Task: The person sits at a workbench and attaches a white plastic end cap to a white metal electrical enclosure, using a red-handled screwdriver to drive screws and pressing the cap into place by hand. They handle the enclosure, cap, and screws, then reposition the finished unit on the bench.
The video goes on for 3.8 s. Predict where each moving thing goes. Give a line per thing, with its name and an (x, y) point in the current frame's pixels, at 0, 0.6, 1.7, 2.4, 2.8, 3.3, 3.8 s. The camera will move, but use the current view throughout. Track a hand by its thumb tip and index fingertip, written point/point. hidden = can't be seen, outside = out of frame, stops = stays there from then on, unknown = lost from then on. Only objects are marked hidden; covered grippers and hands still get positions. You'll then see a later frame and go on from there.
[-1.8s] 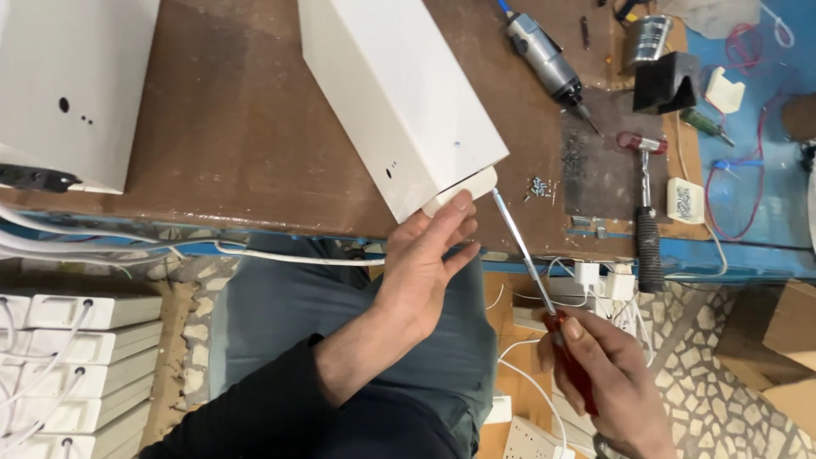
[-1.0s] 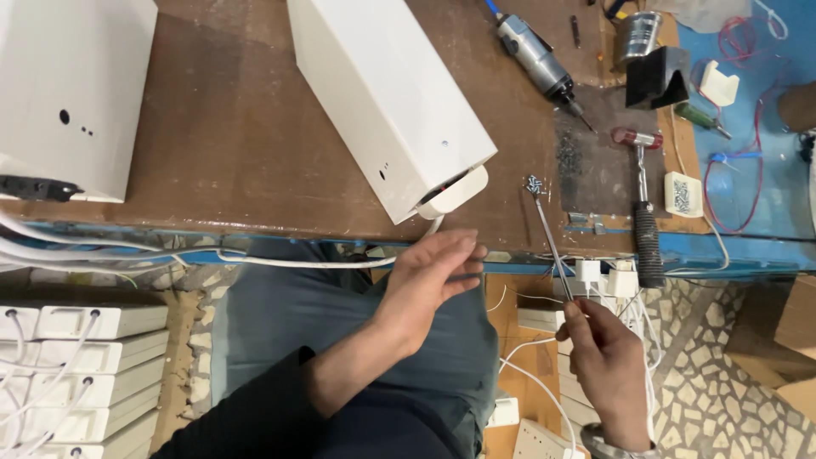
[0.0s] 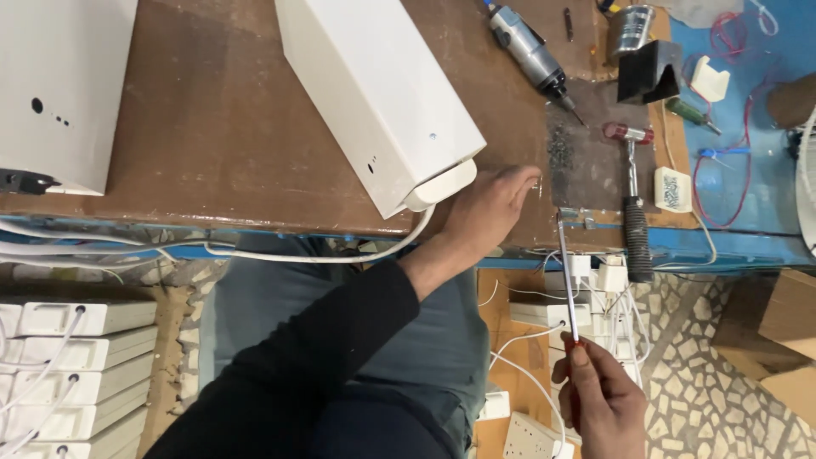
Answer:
red-handled screwdriver: (574, 331) (490, 330) (480, 326) (477, 316) (474, 310) (481, 304) (481, 317)
small silver screw: (558, 214) (433, 216) (419, 213) (415, 207) (418, 210) (421, 213) (424, 216)
left hand: (532, 182)/(534, 172) (408, 229)/(415, 214) (406, 215)/(425, 206) (402, 213)/(426, 203) (421, 189)/(436, 185) (414, 196)/(427, 186) (424, 231)/(444, 223)
right hand: (580, 353)/(565, 342) (496, 367)/(507, 333) (485, 362)/(497, 329) (479, 352)/(492, 316) (477, 342)/(492, 311) (488, 338)/(500, 307) (510, 328)/(489, 329)

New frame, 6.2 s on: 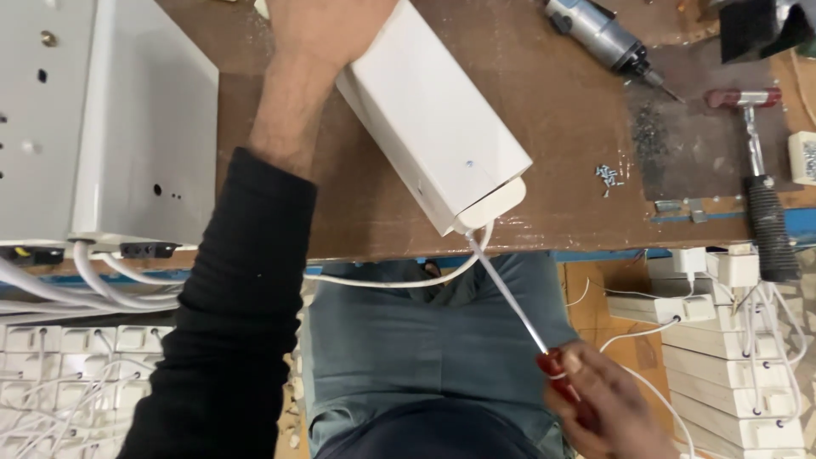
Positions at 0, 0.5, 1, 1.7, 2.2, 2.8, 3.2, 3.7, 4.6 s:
red-handled screwdriver: (539, 344) (538, 342) (523, 347) (536, 341) (582, 330) (598, 324) (601, 321) (596, 318) (593, 305)
white metal enclosure with cord: (417, 105) (419, 105) (413, 100) (377, 122) (410, 111) (422, 107) (417, 112) (412, 113) (412, 104)
left hand: outside outside outside (288, 189)/(283, 175) unknown
right hand: (554, 372)/(563, 351) (560, 362)/(543, 360) (561, 362)/(524, 379) (562, 371)/(564, 350) (589, 374)/(599, 344) (606, 367)/(612, 339) (644, 341)/(609, 345) (643, 335)/(611, 343) (624, 331)/(618, 329)

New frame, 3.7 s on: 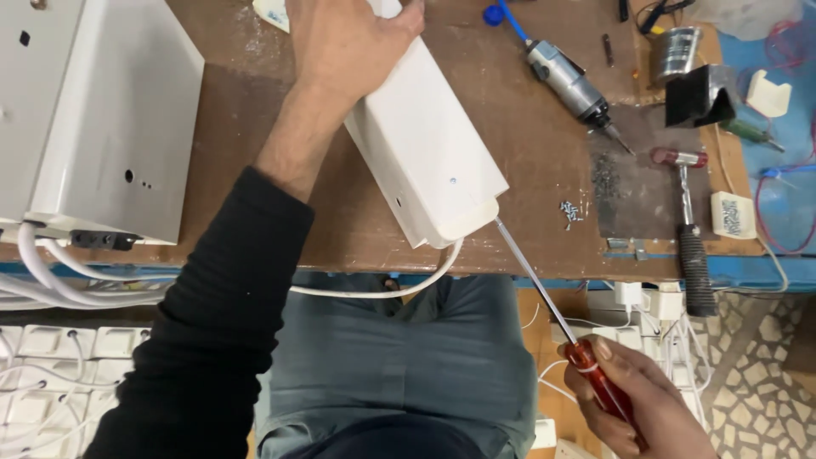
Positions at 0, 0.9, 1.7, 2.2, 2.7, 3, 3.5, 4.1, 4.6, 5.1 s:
red-handled screwdriver: (567, 331) (564, 319) (581, 319) (587, 312) (622, 260) (614, 258) (605, 261) (621, 252) (602, 257) (594, 258)
white metal enclosure with cord: (411, 122) (410, 114) (414, 113) (415, 110) (421, 81) (447, 75) (448, 76) (436, 72) (404, 79) (392, 92)
white plastic end cap: (464, 222) (464, 222) (464, 222) (464, 222) (502, 179) (505, 174) (503, 175) (503, 174) (488, 174) (476, 175)
left hand: (417, 2)/outside (413, 5)/(390, 8) (417, 9)/(392, 5) (411, 4)/(388, 6) (505, 115)/(508, 100) (514, 107)/(517, 95) (517, 107)/(521, 91) (504, 113)/(513, 91) (485, 115)/(492, 90) (475, 117)/(477, 95)
right hand: (608, 350)/(579, 356) (592, 345)/(585, 343) (604, 356)/(582, 348) (597, 349)/(588, 334) (639, 285)/(642, 267) (633, 283)/(617, 289) (631, 282)/(616, 285) (633, 284)/(631, 262) (622, 279)/(625, 255) (616, 278)/(617, 260)

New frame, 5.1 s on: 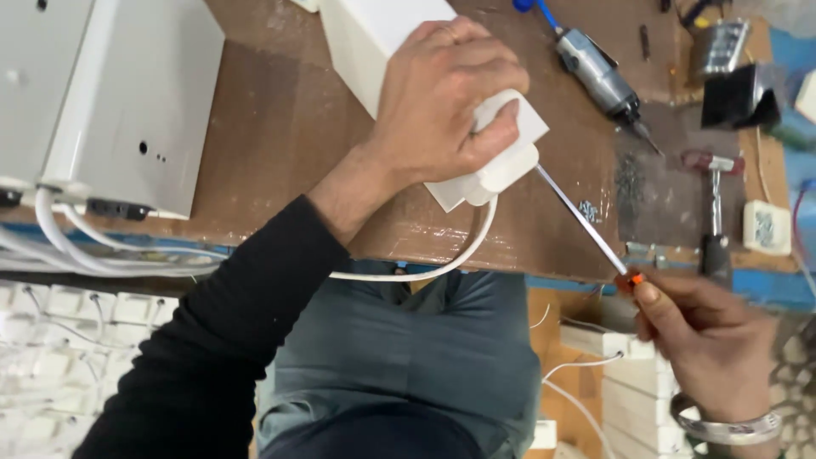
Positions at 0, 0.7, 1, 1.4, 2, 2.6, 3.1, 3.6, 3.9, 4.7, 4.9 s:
red-handled screwdriver: (620, 266) (614, 267) (619, 264) (607, 263) (612, 266) (550, 295) (549, 286) (552, 295) (554, 288) (543, 293) (546, 291)
left hand: (510, 111)/(515, 88) (503, 112)/(503, 91) (506, 112)/(507, 91) (494, 106)/(503, 85) (498, 106)/(503, 86) (491, 101)/(500, 82) (487, 101)/(495, 81) (494, 103)/(499, 81) (488, 105)/(496, 84) (495, 103)/(500, 82) (496, 104)/(500, 82)
right hand: (642, 289)/(644, 270) (632, 300)/(622, 295) (647, 287)/(621, 295) (643, 286)/(609, 293) (625, 292)/(628, 268) (557, 328)/(565, 300) (570, 310)/(583, 287) (580, 305)/(563, 307) (558, 320)/(569, 301) (572, 311)/(551, 315) (574, 310)/(561, 307)

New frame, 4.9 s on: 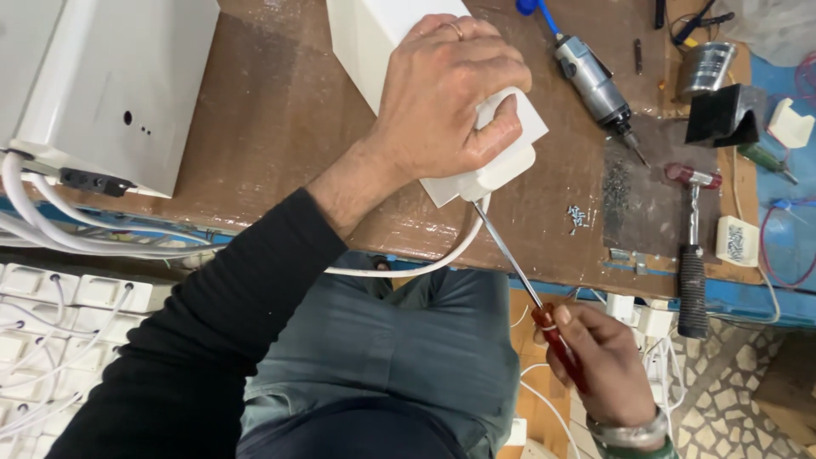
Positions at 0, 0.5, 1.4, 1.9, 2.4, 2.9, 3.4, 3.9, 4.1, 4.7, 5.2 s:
red-handled screwdriver: (534, 297) (539, 299) (533, 298) (525, 301) (526, 298) (579, 284) (593, 278) (586, 279) (587, 284) (593, 262) (557, 192)
white metal enclosure with cord: (428, 79) (427, 78) (420, 74) (415, 77) (425, 69) (423, 70) (422, 73) (417, 72) (420, 78) (422, 63) (472, 67)
white plastic end cap: (502, 170) (500, 173) (495, 171) (490, 173) (495, 170) (494, 174) (494, 175) (491, 174) (492, 178) (500, 167) (534, 176)
left hand: (507, 109)/(513, 89) (506, 109)/(513, 90) (506, 112)/(509, 90) (503, 116)/(506, 93) (499, 110)/(508, 87) (498, 111)/(507, 90) (501, 115)/(508, 93) (500, 115)/(506, 92) (502, 117)/(504, 96) (501, 109)/(512, 87) (524, 104)/(549, 83)
right hand: (561, 316)/(548, 313) (570, 314)/(547, 317) (556, 319)/(549, 311) (537, 324)/(548, 309) (546, 326)/(536, 321) (582, 319)/(598, 298) (586, 305)/(617, 288) (592, 316)/(595, 294) (597, 312)/(617, 288) (639, 281)/(612, 283) (553, 215)/(578, 210)

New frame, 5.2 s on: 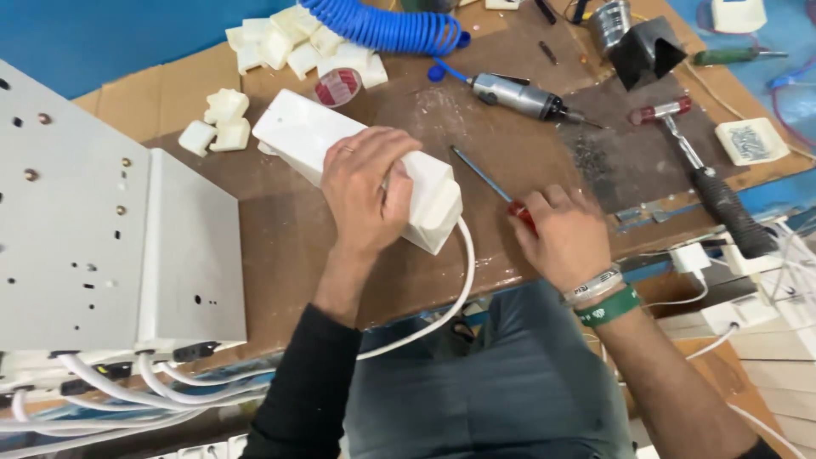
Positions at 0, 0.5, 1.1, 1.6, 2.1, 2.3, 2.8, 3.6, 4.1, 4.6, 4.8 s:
white metal enclosure with cord: (353, 166) (360, 156) (367, 154) (355, 230) (765, 434) outside outside outside hidden hidden hidden
white plastic end cap: (441, 208) (447, 205) (449, 204) (357, 241) outside outside outside outside hidden hidden hidden
left hand: (402, 168)/(413, 146) (413, 158)/(425, 137) (423, 218)/(430, 138) unknown
right hand: (511, 220)/(530, 207) (455, 193)/(445, 225) (461, 214)/(472, 207) (405, 250)/(398, 258) outside outside outside outside unknown

